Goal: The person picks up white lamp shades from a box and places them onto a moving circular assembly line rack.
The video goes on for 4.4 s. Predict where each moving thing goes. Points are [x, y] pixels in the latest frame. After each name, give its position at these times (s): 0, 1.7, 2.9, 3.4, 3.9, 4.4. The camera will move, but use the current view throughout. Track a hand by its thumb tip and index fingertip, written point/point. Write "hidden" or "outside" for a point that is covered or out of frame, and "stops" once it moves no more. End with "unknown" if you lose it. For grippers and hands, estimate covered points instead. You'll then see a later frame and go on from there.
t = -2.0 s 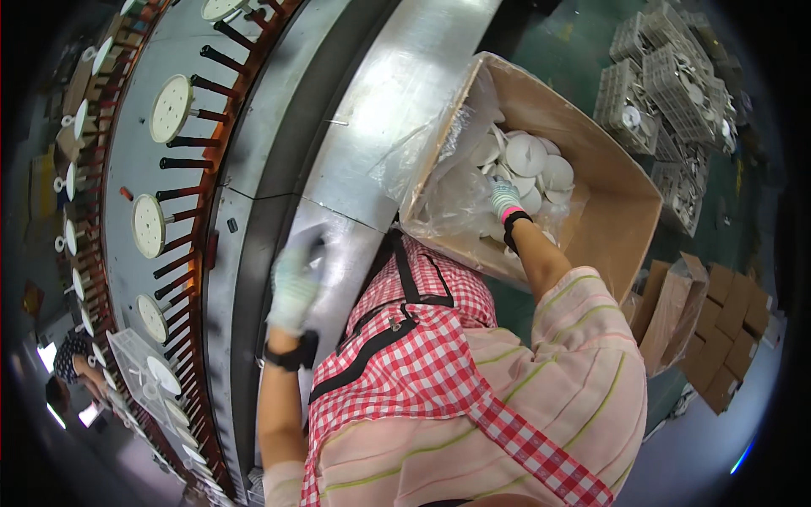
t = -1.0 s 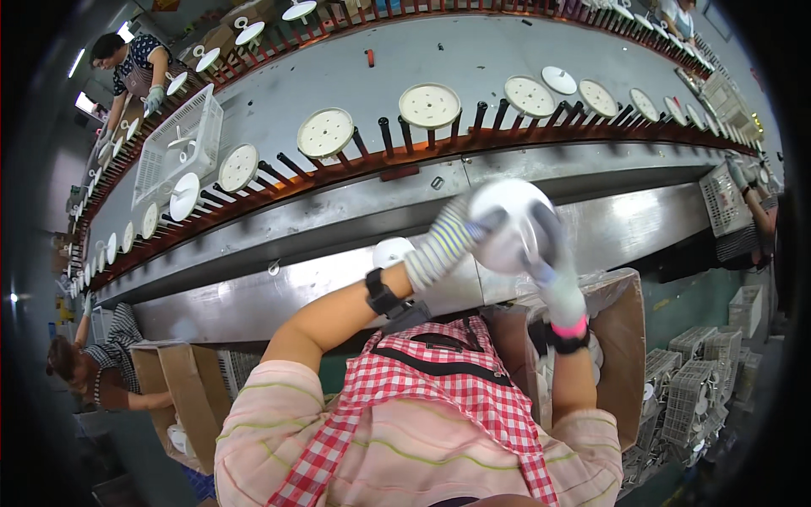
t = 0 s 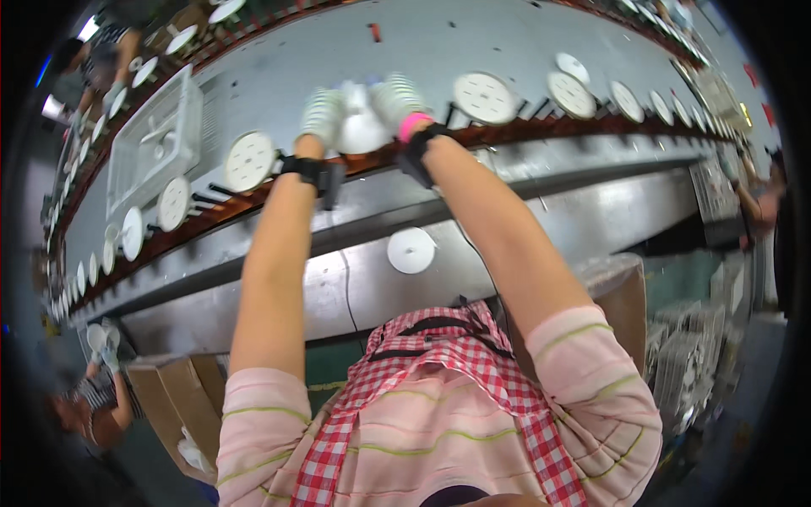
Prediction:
white lamp shade with ring stem: [361, 124] [258, 128] [258, 128] hidden hidden hidden
white lamp shade with ring stem: hidden [544, 156] [326, 119] [233, 118] [187, 162] [187, 162]
white lamp shade with ring stem: hidden hidden hidden [591, 354] [572, 359] [489, 105]
left hand: [336, 104]/[326, 89] [457, 132]/[454, 116] [349, 97]/[351, 83] [346, 146]/[313, 134] [301, 193]/[293, 179] [402, 104]/[409, 100]
right hand: [360, 89]/[367, 93] [597, 149]/[593, 133] [398, 130]/[400, 125] [580, 348]/[584, 346] [591, 350]/[590, 349] [509, 68]/[508, 65]

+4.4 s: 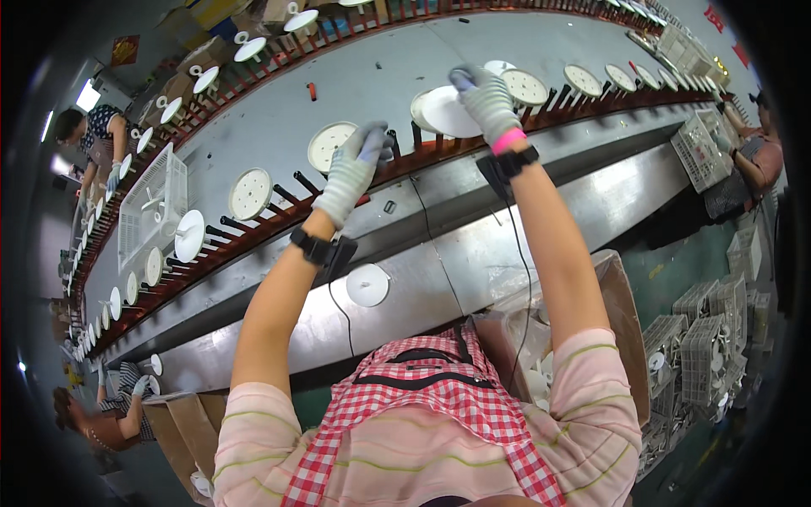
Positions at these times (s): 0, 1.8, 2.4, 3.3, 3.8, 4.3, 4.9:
white lamp shade with ring stem: [450, 112] [261, 217] [261, 217] [261, 217] [261, 217] hidden hidden
white lamp shade with ring stem: hidden [607, 336] [595, 170] [445, 141] [357, 138] [378, 173] [378, 173]
white lamp shade with ring stem: hidden hidden hidden hidden hidden [577, 317] [603, 325]
left hand: [377, 127]/[383, 124] [404, 258]/[394, 243] [463, 199]/[464, 194] [440, 113]/[435, 112] [313, 141]/[297, 133] [431, 248]/[427, 230] [587, 300]/[594, 273]
right hand: [457, 76]/[456, 74] [598, 325]/[599, 326] [604, 169]/[607, 162] [443, 103]/[450, 107] [557, 235]/[552, 227] [570, 301]/[574, 305] [618, 333]/[620, 332]

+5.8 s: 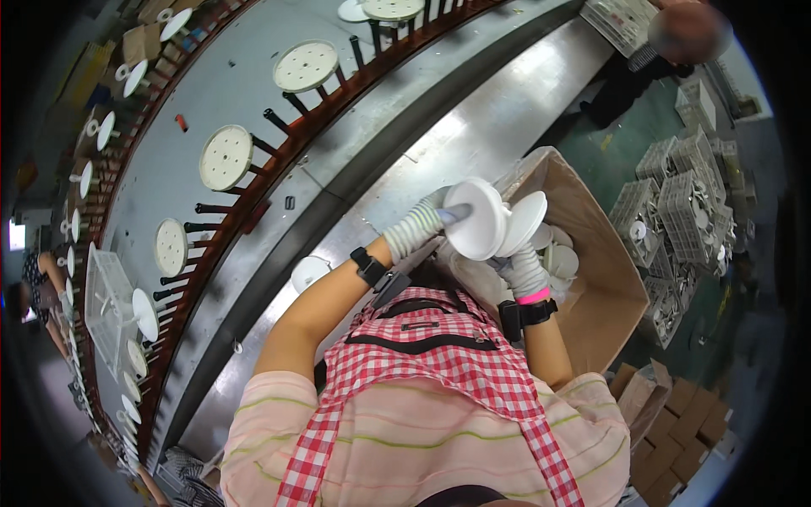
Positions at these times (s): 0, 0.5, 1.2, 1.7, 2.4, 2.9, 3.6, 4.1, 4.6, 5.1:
white lamp shade with ring stem: [474, 218] [332, 257] [284, 291] stops
white lamp shade with ring stem: [522, 224] [342, 296] [226, 358] [209, 235] [178, 299] [130, 321] [137, 387] stops
white lamp shade with ring stem: hidden hidden hidden hidden hidden hidden [515, 264] [285, 260] [234, 197] [185, 243]
left hand: [469, 206]/[471, 192] [350, 248]/[350, 240] [300, 254]/[294, 240] [183, 190]/[197, 190] [172, 274]/[165, 273] [128, 333]/[125, 330] [317, 316]/[314, 298] [288, 226]/[270, 198] [222, 173]/[212, 175] [170, 245]/[163, 234]
right hand: [510, 220]/[503, 221] [465, 227]/[458, 223] [346, 263]/[322, 243] [204, 211]/[199, 190] [170, 280]/[167, 258] [470, 248]/[461, 262] [527, 267]/[529, 268] [298, 212]/[290, 193] [222, 184]/[221, 170] [205, 255]/[201, 230]

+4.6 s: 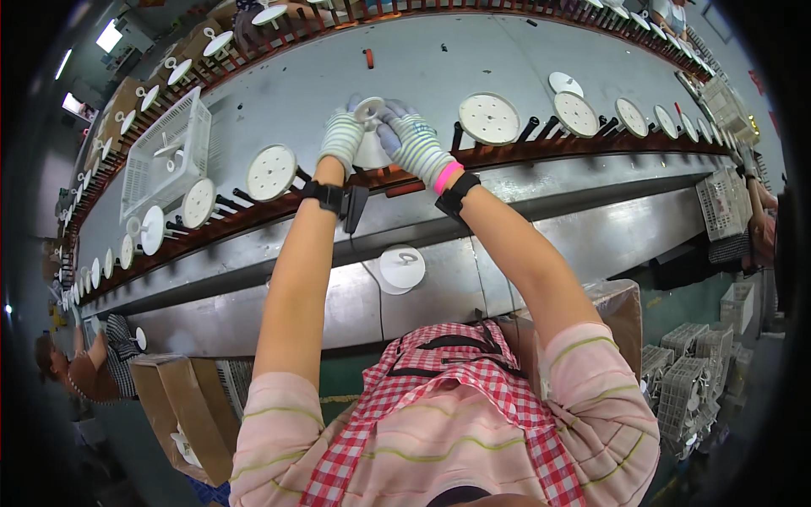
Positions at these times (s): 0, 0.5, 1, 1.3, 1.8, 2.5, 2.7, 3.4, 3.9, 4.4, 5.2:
white lamp shade with ring stem: [371, 143] [286, 151] [179, 165] [179, 165] [179, 165] [179, 165] [179, 165] hidden hidden hidden hidden
white lamp shade with ring stem: hidden hidden [574, 366] [559, 365] [606, 231] [365, 100] [346, 100] [133, 124] [212, 156] [218, 170] [139, 170]
white lamp shade with ring stem: hidden hidden hidden hidden hidden hidden hidden hidden [584, 393] [533, 168] [413, 84]
left hand: [359, 118]/[344, 115] [256, 147]/[256, 132] [199, 202]/[186, 196] [295, 240]/[284, 223] [464, 231]/[467, 193] [362, 80]/[354, 90] [345, 112]/[333, 98] [169, 156]/[167, 150] [180, 159]/[193, 162] [195, 178]/[199, 181] [427, 78]/[422, 77]
right hand: [364, 125]/[367, 113] [311, 172]/[320, 147] [553, 347]/[549, 353] [546, 367]/[549, 363] [599, 275]/[586, 259] [399, 85]/[404, 93] [356, 98]/[378, 103] [559, 359]/[562, 352] [583, 391]/[588, 390] [589, 217]/[591, 190] [457, 77]/[459, 79]

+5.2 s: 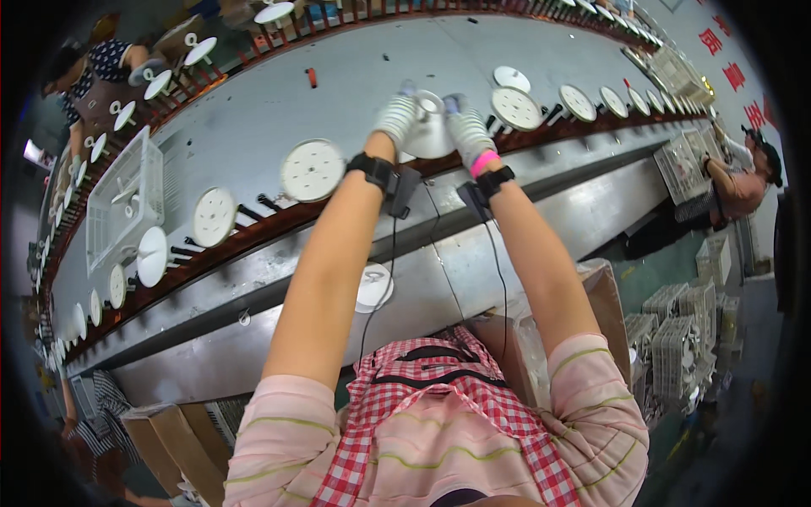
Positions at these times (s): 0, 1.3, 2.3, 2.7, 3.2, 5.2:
white lamp shade with ring stem: [428, 127] [169, 249] [169, 249] [169, 249] [169, 249] hidden
white lamp shade with ring stem: hidden [559, 367] [477, 121] [400, 130] [276, 109] [211, 216]
white lamp shade with ring stem: hidden hidden hidden hidden [565, 328] [525, 226]
left hand: [417, 99]/[409, 97] [259, 228]/[251, 222] [454, 103]/[446, 96] [380, 107]/[384, 99] [263, 97]/[262, 90] [509, 212]/[525, 183]
right hand: [447, 97]/[447, 98] [553, 374]/[556, 369] [475, 108]/[473, 92] [414, 93]/[417, 95] [554, 320]/[558, 316] [530, 207]/[520, 190]

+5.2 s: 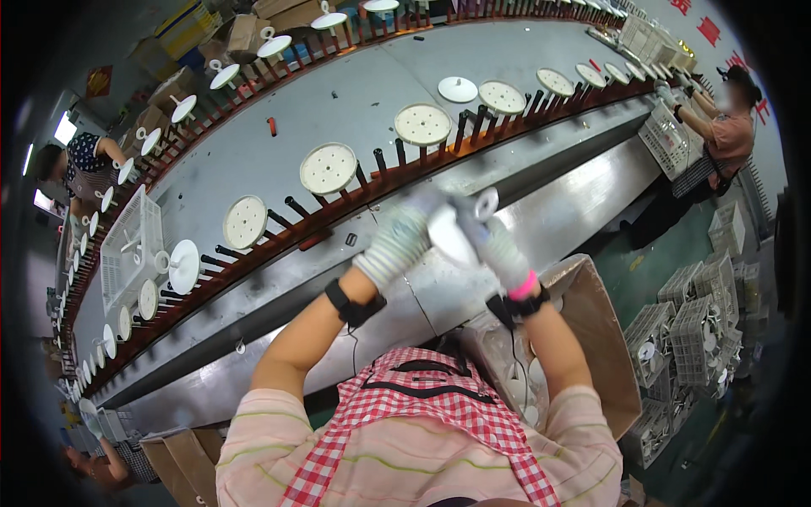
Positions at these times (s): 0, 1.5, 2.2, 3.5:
white lamp shade with ring stem: [454, 236] [178, 194] stops
left hand: [440, 225]/[449, 194] [215, 251]/[201, 236] [291, 339]/[285, 314] [351, 339]/[348, 329]
right hand: [460, 215]/[452, 201] [494, 327]/[496, 326] [491, 316]/[494, 319] [583, 319]/[583, 312]

